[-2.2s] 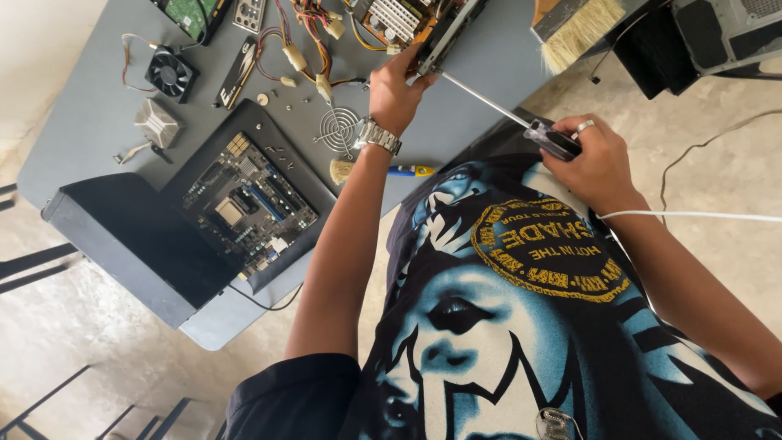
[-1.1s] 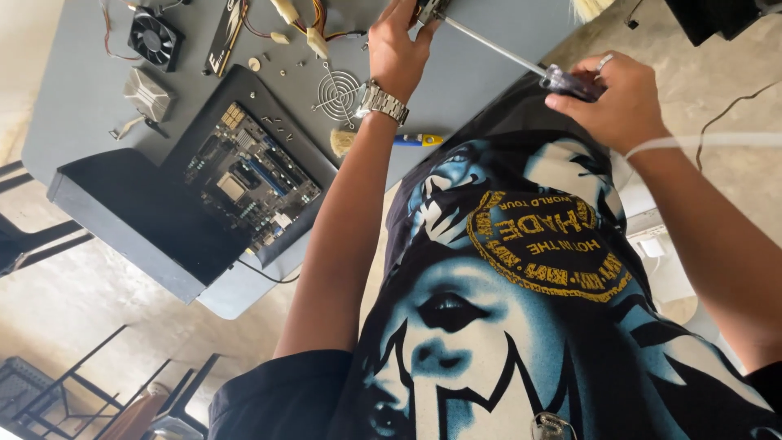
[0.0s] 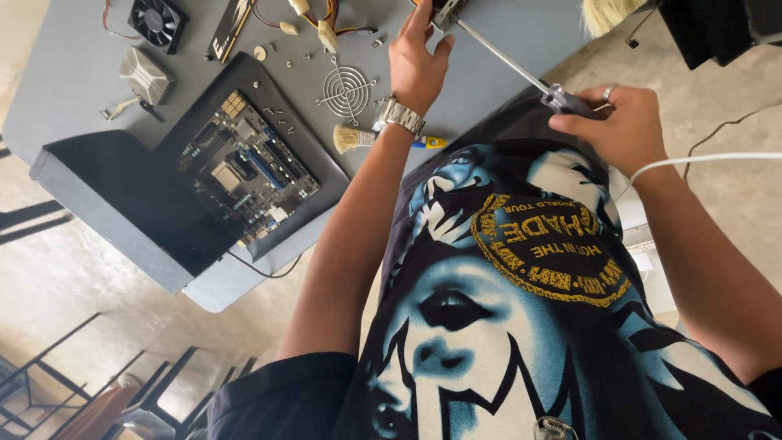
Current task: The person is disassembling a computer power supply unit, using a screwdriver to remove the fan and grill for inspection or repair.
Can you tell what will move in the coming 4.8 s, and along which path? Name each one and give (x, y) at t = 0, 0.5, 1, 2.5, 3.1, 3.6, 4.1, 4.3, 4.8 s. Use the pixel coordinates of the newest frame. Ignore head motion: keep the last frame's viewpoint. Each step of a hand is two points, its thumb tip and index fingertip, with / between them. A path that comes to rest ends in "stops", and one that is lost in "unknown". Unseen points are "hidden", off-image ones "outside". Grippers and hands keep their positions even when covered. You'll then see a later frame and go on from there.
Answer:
long screwdriver with dark handle: (540, 86) (548, 85) (538, 101) (547, 103) (560, 112) (578, 112) (597, 64) (594, 56) (608, 53)
open power supply base with circuit board and wires: (445, 9) (446, 3) (449, 2) outside outside outside outside outside outside
left hand: (451, 38)/outside (450, 41)/outside (450, 39)/outside (407, 60)/(413, 44) (453, 59)/(458, 57) (480, 63)/(480, 68) (493, 10)/outside (477, 3)/outside outside
right hand: (555, 122)/(572, 105) (558, 127)/(582, 110) (559, 115)/(547, 126) (568, 139)/(570, 119) (579, 142)/(582, 114) (604, 141)/(605, 108) (604, 103)/(622, 80) (601, 94)/(621, 64) (622, 90)/(644, 57)

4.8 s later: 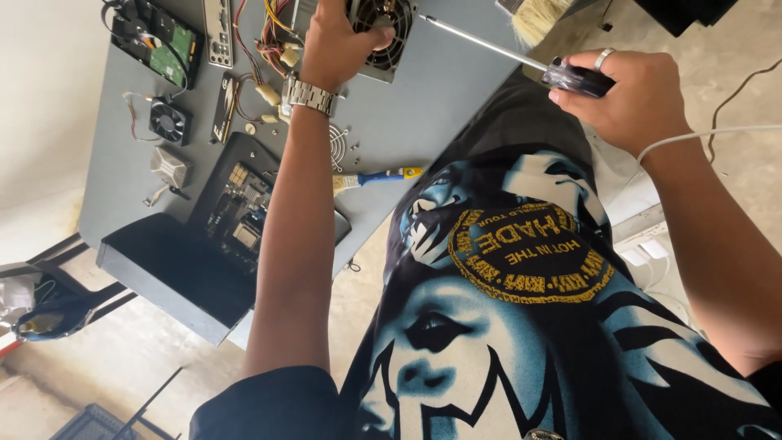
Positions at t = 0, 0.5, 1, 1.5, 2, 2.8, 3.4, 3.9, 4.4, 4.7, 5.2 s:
long screwdriver with dark handle: (533, 64) (523, 58) (514, 51) (501, 72) (495, 91) (510, 96) (515, 79) (509, 75) (507, 78) (499, 89) (496, 79)
open power supply base with circuit board and wires: (367, 27) (368, 30) (368, 31) (373, 32) (385, 43) (391, 58) (381, 47) stops
left hand: (386, 32)/outside (389, 35)/(364, 17) (389, 37)/(362, 18) (401, 41)/(373, 21) (412, 66)/(402, 32) (421, 64)/(406, 58) (415, 67)/(403, 34) (413, 67)/(403, 24) (412, 68)/(404, 34) stops
right hand: (556, 94)/(569, 58) (549, 85)/(563, 49) (556, 70)/(562, 36) (545, 85)/(567, 76) (541, 99)/(556, 96) (533, 97)/(535, 116) (544, 92)/(543, 102) (543, 95)/(557, 83) (540, 106)/(557, 86) (534, 104)/(548, 121) (538, 105)/(553, 87)

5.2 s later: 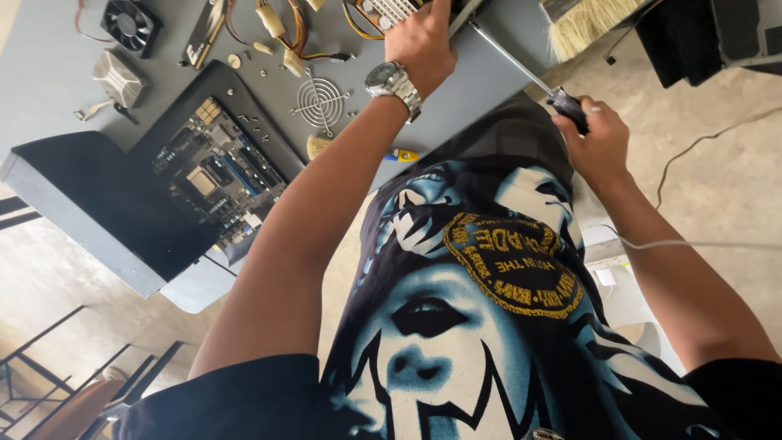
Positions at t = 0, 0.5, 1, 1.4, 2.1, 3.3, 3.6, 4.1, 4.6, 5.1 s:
long screwdriver with dark handle: (539, 83) (538, 85) (531, 95) (537, 85) (617, 85) outside stops
open power supply base with circuit board and wires: (413, 12) (412, 13) (412, 11) outside outside (372, 8) stops
black power supply fan with red wire: hidden hidden hidden hidden outside outside outside outside outside (375, 17)
small paintbrush with blue and yellow handle: (393, 155) (393, 155) (393, 155) (393, 155) (393, 155) (342, 148) (332, 158) (337, 154) stops
left hand: (438, 47)/(446, 1) (438, 44)/outside (436, 43)/(445, 0) (440, 41)/(442, 18) (432, 39)/(440, 18) (370, 139)/(357, 158) (348, 154)/(346, 166) (365, 60)/(344, 67) outside (364, 24)/(365, 22)
right hand: (556, 120)/(573, 106) (552, 130)/(574, 109) (556, 117)/(552, 125) (556, 121)/(567, 129) (655, 109)/(676, 102) outside outside outside outside outside

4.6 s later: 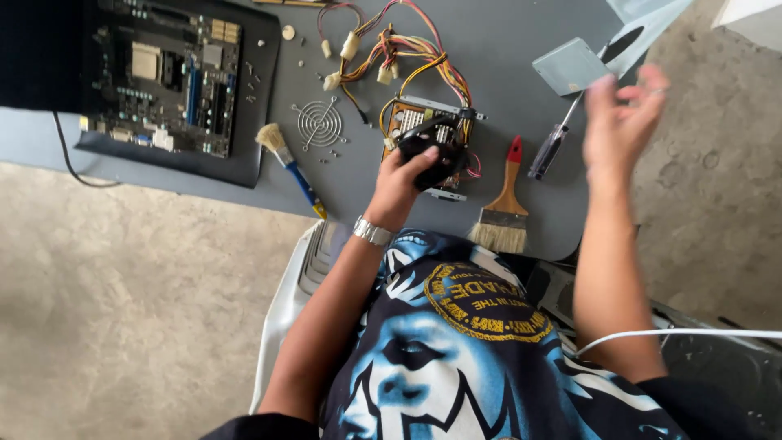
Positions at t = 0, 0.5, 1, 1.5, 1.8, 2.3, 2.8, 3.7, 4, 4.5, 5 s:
black power supply fan with red wire: (434, 152) (419, 148) (487, 144) (476, 159) (469, 172) (470, 178) (463, 179) (464, 171) stops
grey metal power supply cover: (611, 46) (612, 67) (486, 143) (458, 163) (453, 171) (456, 171) (450, 175) (451, 165) stops
left hand: (436, 155)/(435, 152) (413, 149)/(410, 143) (437, 169)/(430, 132) (444, 180)/(449, 156) (458, 182)/(469, 167) (422, 182)/(439, 179) (306, 177)/(306, 168) (292, 146)/(297, 141) (308, 108)/(297, 110) (300, 126)/(291, 120) (305, 149)/(299, 151)
right hand: (590, 89)/(618, 76) (618, 61)/(624, 50) (455, 206)/(483, 158) (472, 194)/(468, 174) (486, 149)/(502, 106) (480, 159)/(477, 146) (473, 160)/(464, 145) (544, 117)/(539, 116) (542, 124)/(539, 123) (563, 136)/(591, 112) (524, 111)/(520, 110)

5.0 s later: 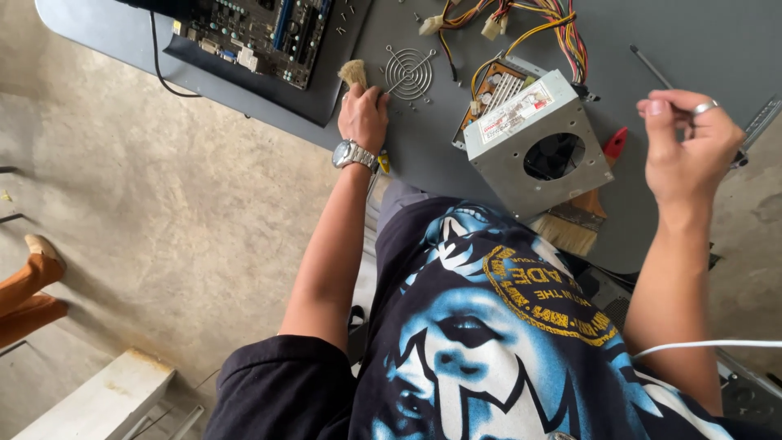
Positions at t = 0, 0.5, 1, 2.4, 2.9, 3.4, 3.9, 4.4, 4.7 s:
grey metal power supply cover: (539, 145) (539, 145) (539, 145) (539, 145) (539, 145) (537, 149) (540, 154) (538, 164) (534, 182)
round wire fan grill: (408, 73) (422, 116) (643, 218) (580, 212) (569, 211) (565, 187) (581, 192) (607, 175) (598, 171)
left hand: (387, 95)/(380, 96) (386, 126)/(386, 127) (503, 163)/(522, 147) (610, 191)/(614, 166) (596, 183)/(600, 155) (565, 141)/(553, 78) (581, 139)/(544, 89) (584, 152)/(534, 94) (575, 172)/(536, 105)
right hand: (661, 99)/(655, 96) (661, 171)/(681, 126) (666, 211)/(665, 203) (600, 203)/(606, 195) (592, 201)/(595, 194) (592, 182)/(586, 172) (593, 176)/(595, 177) (603, 156)/(612, 160) (586, 164)/(598, 159)

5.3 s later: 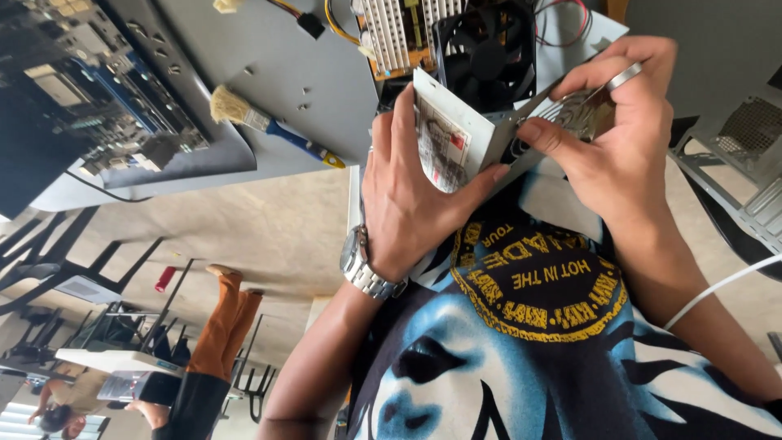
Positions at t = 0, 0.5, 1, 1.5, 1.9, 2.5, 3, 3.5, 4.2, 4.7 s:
black power supply fan with red wire: (484, 56) (484, 56) (484, 56) (495, 55) (531, 54) (500, 31) (399, 34) (555, 101) (543, 121) (558, 113)
grey metal power supply cover: (503, 125) (507, 134) (525, 152) (565, 122) (598, 93) (575, 105) (622, 105) (595, 117) (567, 109) (575, 100)
round wire fan grill: (565, 119) (539, 132) (557, 138) (573, 143) (586, 147) (570, 130) (611, 161) (582, 149) hidden hidden
left hand: (501, 171)/(405, 88) (501, 187)/(405, 105) (406, 69)/(396, 118) (470, 90)/(434, 76) (500, 130)/(494, 67) (507, 82)/(450, 14) (380, 26)/(358, 4) (523, 174)/(517, 113) (492, 181)/(498, 146) (502, 180)/(505, 144)
right hand: (519, 123)/(560, 88) (522, 142)/(583, 57) (557, 174)/(560, 144) (584, 182)/(583, 138) (588, 170)/(602, 125) (582, 156)/(594, 113) (620, 185)/(632, 146) (591, 182)/(608, 136) (541, 174)/(565, 125) (547, 164)/(569, 123)

